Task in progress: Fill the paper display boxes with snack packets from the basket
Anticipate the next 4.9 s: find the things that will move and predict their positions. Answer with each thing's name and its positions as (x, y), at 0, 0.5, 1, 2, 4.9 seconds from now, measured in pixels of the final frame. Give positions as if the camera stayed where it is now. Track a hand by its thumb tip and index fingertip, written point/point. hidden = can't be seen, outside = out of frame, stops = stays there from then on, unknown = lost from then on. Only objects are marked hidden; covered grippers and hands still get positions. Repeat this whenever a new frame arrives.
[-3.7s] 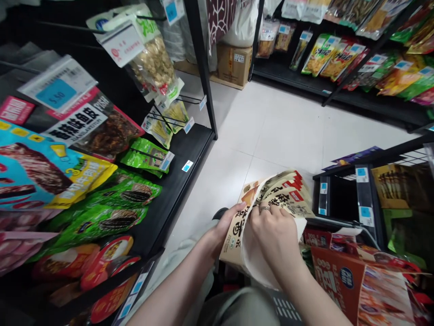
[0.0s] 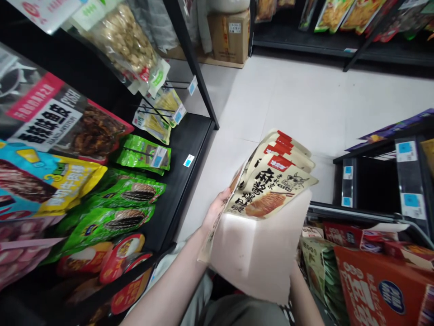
beige paper display box: hidden (253, 236) (247, 246) (246, 242) (250, 238)
beige snack packet: hidden (314, 271) (327, 250) (296, 239) hidden

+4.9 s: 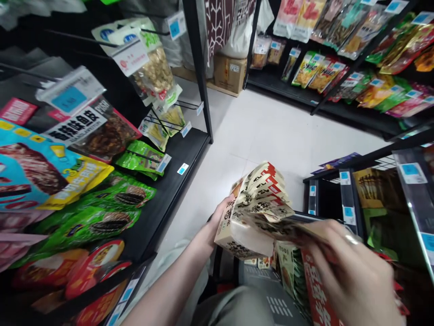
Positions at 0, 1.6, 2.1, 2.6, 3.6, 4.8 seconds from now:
beige snack packet: hidden (256, 249) (267, 242) (289, 232) (256, 214) hidden
beige snack packet: hidden hidden hidden (249, 262) hidden (247, 249)
right hand: (292, 233)/(285, 232) (255, 239)/(258, 236) (270, 256)/(265, 251) (330, 248)/(328, 231) (253, 218)/(267, 205) (250, 246)/(254, 247)

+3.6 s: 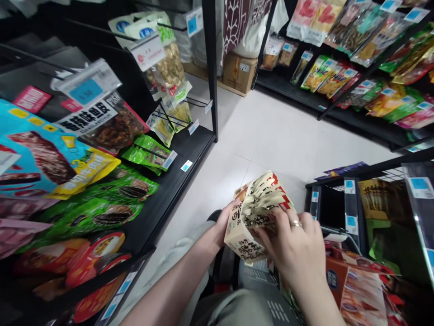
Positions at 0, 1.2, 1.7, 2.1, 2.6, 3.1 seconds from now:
beige paper display box: (245, 232) hidden hidden (233, 222) (237, 227) (239, 229)
beige snack packet: hidden (245, 250) (245, 246) (255, 242) (288, 227) (264, 216)
right hand: (261, 223)/(276, 211) (249, 247)/(252, 249) (249, 245)/(251, 246) unknown

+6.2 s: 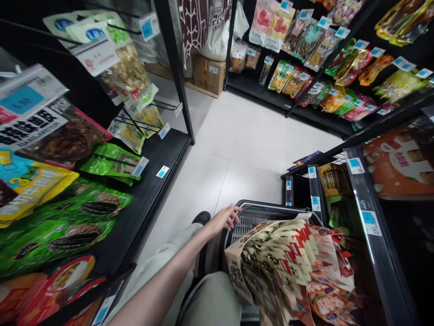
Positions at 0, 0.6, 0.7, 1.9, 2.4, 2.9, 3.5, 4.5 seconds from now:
beige paper display box: (261, 270) (256, 241) (254, 237) (246, 236) hidden hidden (249, 240) (250, 243)
left hand: (238, 208)/(243, 215) (231, 219)/(230, 216) (231, 220)/(230, 216) (230, 222)/(228, 216) (229, 223)/(227, 217) stops
right hand: (283, 285)/(268, 269) (267, 250)/(265, 240) (264, 248)/(264, 237) (253, 244)/(252, 236) unknown

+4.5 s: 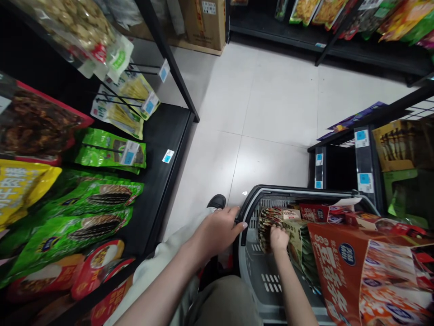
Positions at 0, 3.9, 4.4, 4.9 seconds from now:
left hand: (243, 222)/(240, 211) outside outside/(171, 325) outside/(172, 312)

